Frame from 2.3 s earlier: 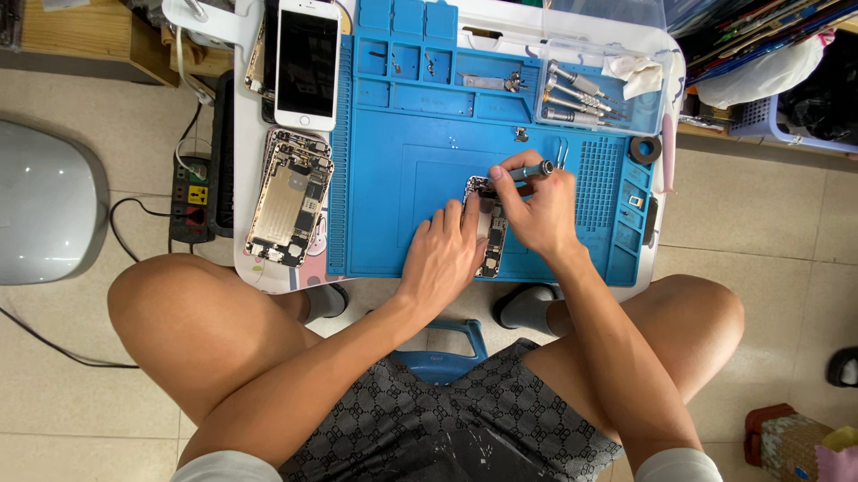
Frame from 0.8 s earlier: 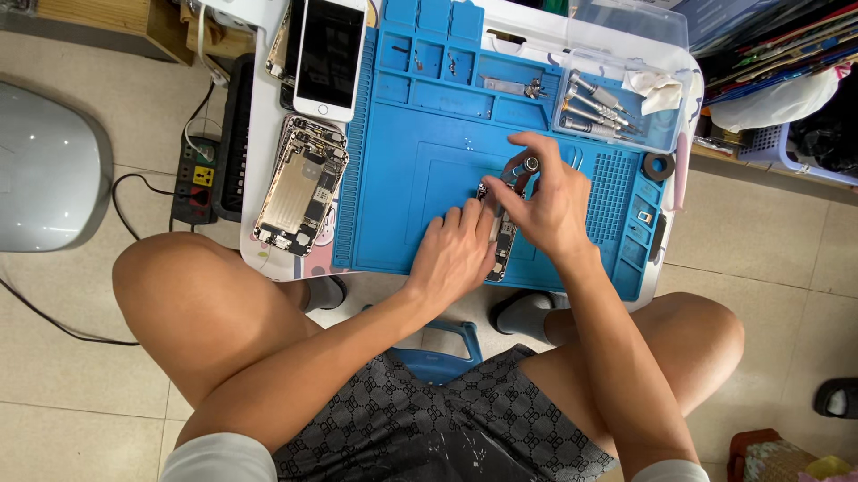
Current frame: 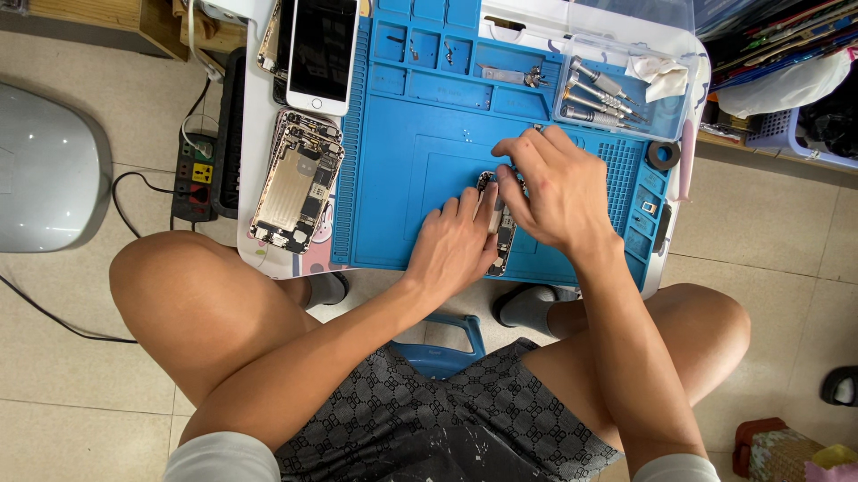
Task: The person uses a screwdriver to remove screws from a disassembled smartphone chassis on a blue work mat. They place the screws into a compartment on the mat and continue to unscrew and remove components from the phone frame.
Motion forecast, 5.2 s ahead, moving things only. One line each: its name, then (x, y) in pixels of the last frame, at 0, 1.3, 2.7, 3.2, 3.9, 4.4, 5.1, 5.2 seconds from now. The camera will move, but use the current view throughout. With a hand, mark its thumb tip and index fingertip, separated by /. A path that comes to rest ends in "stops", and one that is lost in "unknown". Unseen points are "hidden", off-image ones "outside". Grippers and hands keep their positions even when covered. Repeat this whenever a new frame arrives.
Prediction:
blue precision screwdriver: (517, 177) (517, 176) (592, 160) (592, 160) (618, 171) (613, 174) (606, 167) (611, 167)
right hand: (499, 162)/(496, 156) (510, 157)/(505, 153) (616, 137)/(621, 126) (616, 138)/(622, 125) (649, 154)/(643, 150) (635, 159)/(637, 154) (629, 153)/(623, 151) (634, 155)/(628, 153)

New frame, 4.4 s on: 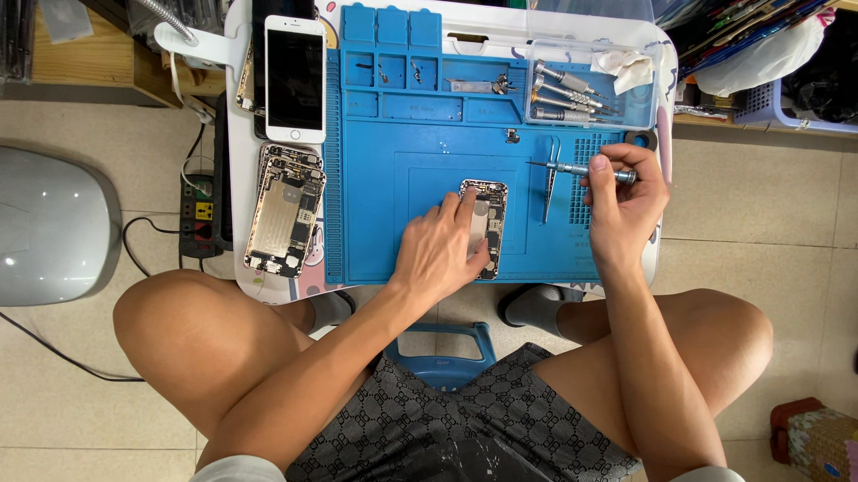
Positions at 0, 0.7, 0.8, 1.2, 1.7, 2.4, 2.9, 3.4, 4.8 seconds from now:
blue precision screwdriver: (583, 170) (576, 163) (581, 163) (619, 151) (664, 157) (634, 194) (639, 185) (625, 197) (625, 197)
curved metal tweezers: (551, 182) (551, 182) (551, 182) (551, 182) (551, 182) (551, 182) (551, 182) (547, 181) (462, 163)
left hand: (483, 243)/(471, 192) (475, 240)/(469, 195) (474, 241)/(468, 196) (474, 241)/(469, 197) (475, 237)/(470, 193) (474, 242)/(470, 194) (472, 243)/(469, 193) (471, 245)/(468, 194) (464, 233)/(458, 193)
right hand: (600, 153)/(602, 148) (595, 148)/(590, 146) (599, 149)/(594, 147) (625, 155)/(633, 155) (670, 163)/(670, 152) (631, 206)/(641, 183) (631, 195)/(643, 188) (543, 178)/(538, 172) (463, 151)/(461, 154)

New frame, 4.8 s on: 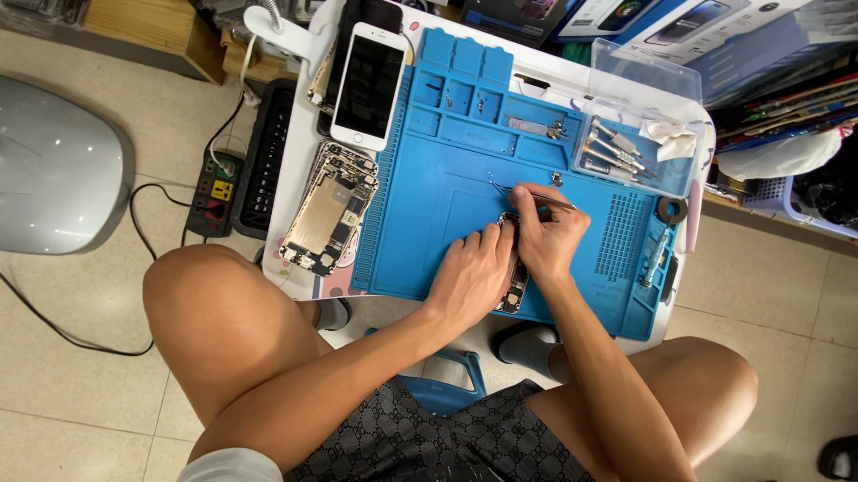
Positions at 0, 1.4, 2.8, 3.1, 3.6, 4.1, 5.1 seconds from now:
blue precision screwdriver: (656, 256) (656, 256) (663, 246) (680, 253) (668, 244) (603, 246) (592, 248)
curved metal tweezers: (536, 198) (578, 233) (646, 221) stops
left hand: (504, 262)/(506, 223) (509, 211)/(509, 206) (535, 249)/(543, 244) (547, 249)/(542, 246) (529, 235)/(532, 232) (533, 245)/(537, 246) (534, 246)/(536, 247)
right hand: (520, 185)/(517, 187) (541, 211)/(534, 211) (651, 246)/(670, 241) (674, 246)/(674, 235) (673, 232)/(659, 239) (580, 236)/(577, 238) (567, 239)/(567, 245)

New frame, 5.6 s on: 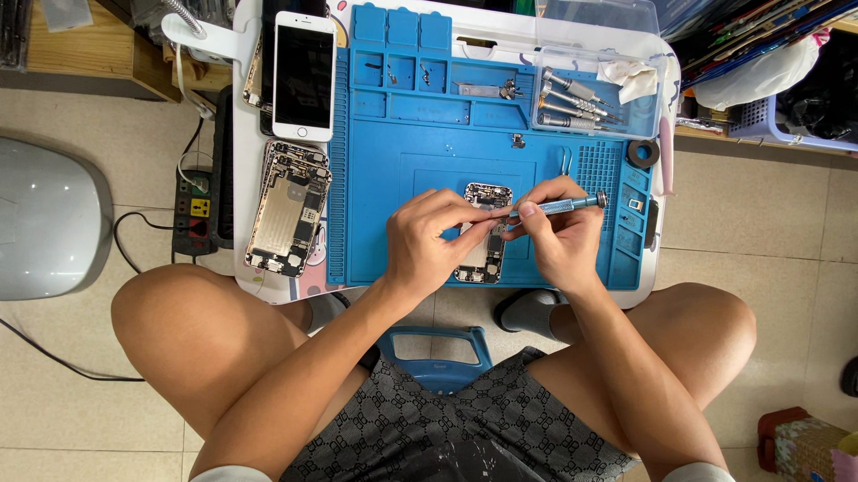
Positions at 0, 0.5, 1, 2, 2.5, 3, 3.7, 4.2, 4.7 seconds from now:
blue precision screwdriver: (552, 208) (541, 189) (509, 183) (505, 182) (503, 175) (508, 169) (507, 177) (503, 177) (501, 175)
left hand: (489, 215)/(491, 214) (473, 231)/(466, 194) (474, 232)/(469, 204) (475, 236)/(467, 201) (476, 234)/(468, 203) (477, 243)/(470, 207) (480, 239)/(476, 203) stops
right hand: (523, 203)/(526, 209) (515, 182)/(518, 190) (488, 178)/(496, 184) (482, 180)/(491, 184) (477, 175)/(482, 167) (498, 165)/(492, 160) (486, 166)/(488, 159) (486, 169)/(485, 163) (491, 165)/(487, 161)

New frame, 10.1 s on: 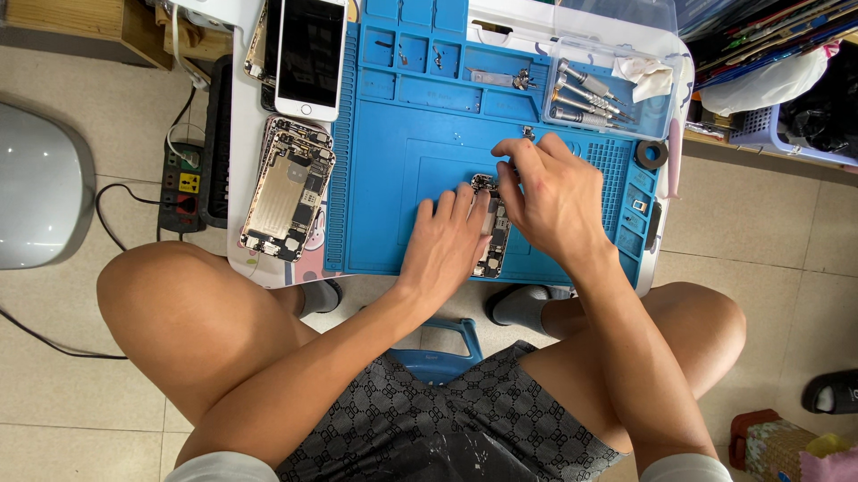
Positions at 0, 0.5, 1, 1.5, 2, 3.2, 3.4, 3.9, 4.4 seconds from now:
blue precision screwdriver: (512, 170) (508, 166) (587, 170) (665, 198) (644, 197) (638, 196) (635, 202) (652, 196) (647, 201)
left hand: (486, 240)/(482, 193) (487, 241)/(481, 193) (493, 235)/(481, 186) (496, 238)/(487, 189) (492, 241)/(485, 199) (488, 240)/(486, 197) (490, 236)/(487, 197) (492, 235)/(496, 191) (468, 183)/(464, 164)
right hand: (506, 161)/(499, 154) (499, 160)/(497, 155) (576, 158)/(578, 158) (666, 189)/(673, 188) (636, 194)/(646, 188) (625, 169)/(626, 180) (644, 180)/(656, 186) (648, 198)/(644, 191) (667, 183)/(654, 175)

